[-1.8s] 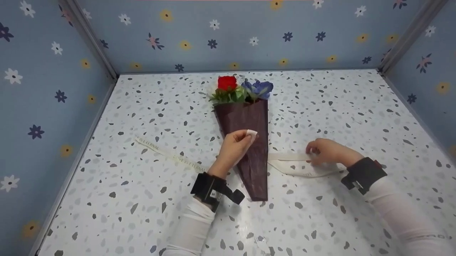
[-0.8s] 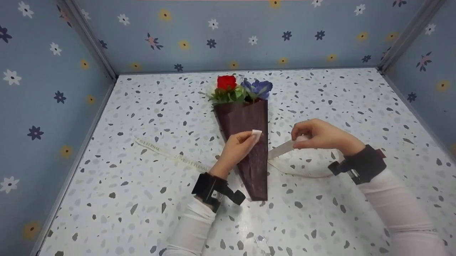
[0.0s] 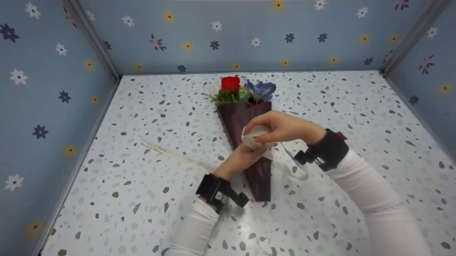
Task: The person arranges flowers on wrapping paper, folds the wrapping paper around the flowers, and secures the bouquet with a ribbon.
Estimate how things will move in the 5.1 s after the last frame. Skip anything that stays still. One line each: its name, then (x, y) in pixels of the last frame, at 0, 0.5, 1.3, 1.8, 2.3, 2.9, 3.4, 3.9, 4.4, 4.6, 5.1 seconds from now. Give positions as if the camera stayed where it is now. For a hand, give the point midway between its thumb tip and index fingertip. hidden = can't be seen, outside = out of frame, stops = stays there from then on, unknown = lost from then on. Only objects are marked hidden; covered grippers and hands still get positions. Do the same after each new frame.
cream printed ribbon: (252, 142) (257, 145) (261, 144) (260, 145) (260, 144) (259, 148) (257, 145) (253, 147) stops
left hand: (263, 142) (262, 148) (265, 147) (264, 149) (266, 148) (265, 149) (260, 146) (258, 148) (255, 152) (252, 150) (242, 137)
right hand: (248, 134) (248, 97) (251, 68) (244, 93) (258, 142) (245, 146) (245, 146) (238, 146) (242, 150) (242, 148) (247, 139)

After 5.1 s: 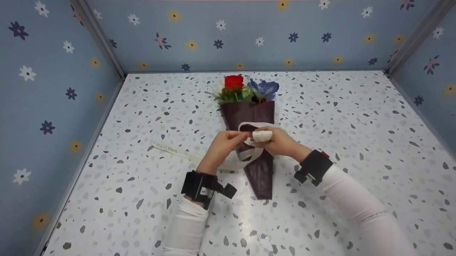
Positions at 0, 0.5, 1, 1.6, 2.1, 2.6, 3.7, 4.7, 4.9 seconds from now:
cream printed ribbon: (255, 146) (256, 143) (257, 143) (256, 142) (258, 133) (257, 135) (254, 144) (257, 155) (254, 155)
left hand: (245, 135) (259, 158) (259, 158) (259, 155) (260, 150) (255, 151) (250, 135) (248, 138) (245, 138)

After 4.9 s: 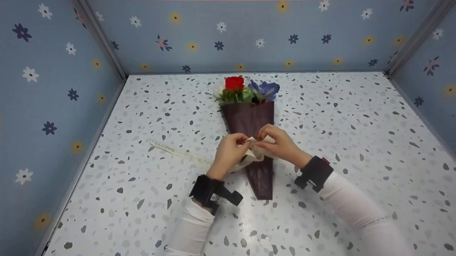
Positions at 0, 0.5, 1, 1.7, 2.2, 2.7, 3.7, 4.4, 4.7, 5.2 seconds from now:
cream printed ribbon: (254, 155) (259, 152) (255, 143) (255, 143) (253, 144) (253, 148) (247, 145) stops
left hand: (245, 138) (223, 127) (194, 111) (213, 120) (205, 120) (203, 138) (184, 138) (201, 132) (198, 128) (193, 128)
right hand: (254, 140) (273, 129) (282, 136) (278, 138) (294, 125) (290, 140) (322, 139) (306, 123) (321, 117) (331, 120)

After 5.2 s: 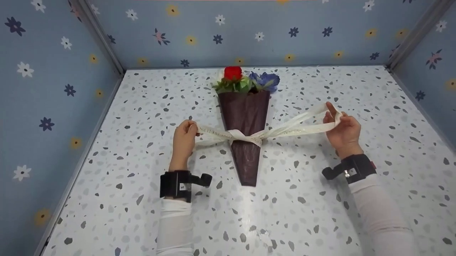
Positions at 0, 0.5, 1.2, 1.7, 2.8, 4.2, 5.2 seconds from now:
cream printed ribbon: (247, 139) (246, 138) (253, 140) (253, 141) (256, 142) (256, 146) (255, 148)
left hand: (192, 124) (193, 128) (225, 161) (226, 146) (234, 143) (229, 132) (129, 122)

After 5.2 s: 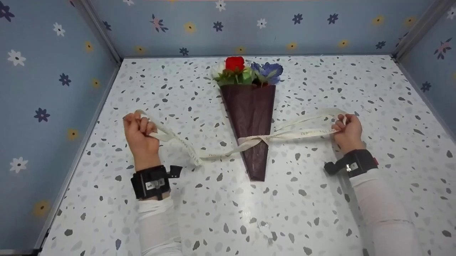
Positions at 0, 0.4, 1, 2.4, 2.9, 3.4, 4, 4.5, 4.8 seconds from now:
flower bouquet in maroon wrapping paper: (249, 107) (249, 107) (249, 107) (256, 101) stops
left hand: (127, 113) (142, 114) (221, 136) (201, 137) (215, 142) (218, 147) (224, 138) (241, 115) (239, 112)
right hand: (341, 112) (331, 110) (294, 139) (318, 133) (310, 128) (288, 132) (291, 133) (290, 135) (301, 137)

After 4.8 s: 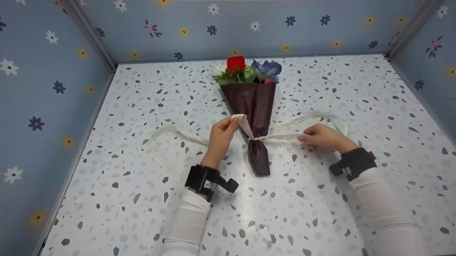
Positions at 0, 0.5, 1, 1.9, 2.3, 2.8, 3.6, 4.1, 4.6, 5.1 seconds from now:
left hand: (235, 115) (233, 117) (236, 118) (234, 119) (234, 118) (237, 121) (234, 118) (244, 119) (242, 122) (222, 118)
right hand: (297, 138) (331, 109) (275, 90) (242, 121) (245, 117) (244, 112) (244, 122) (247, 121) stops

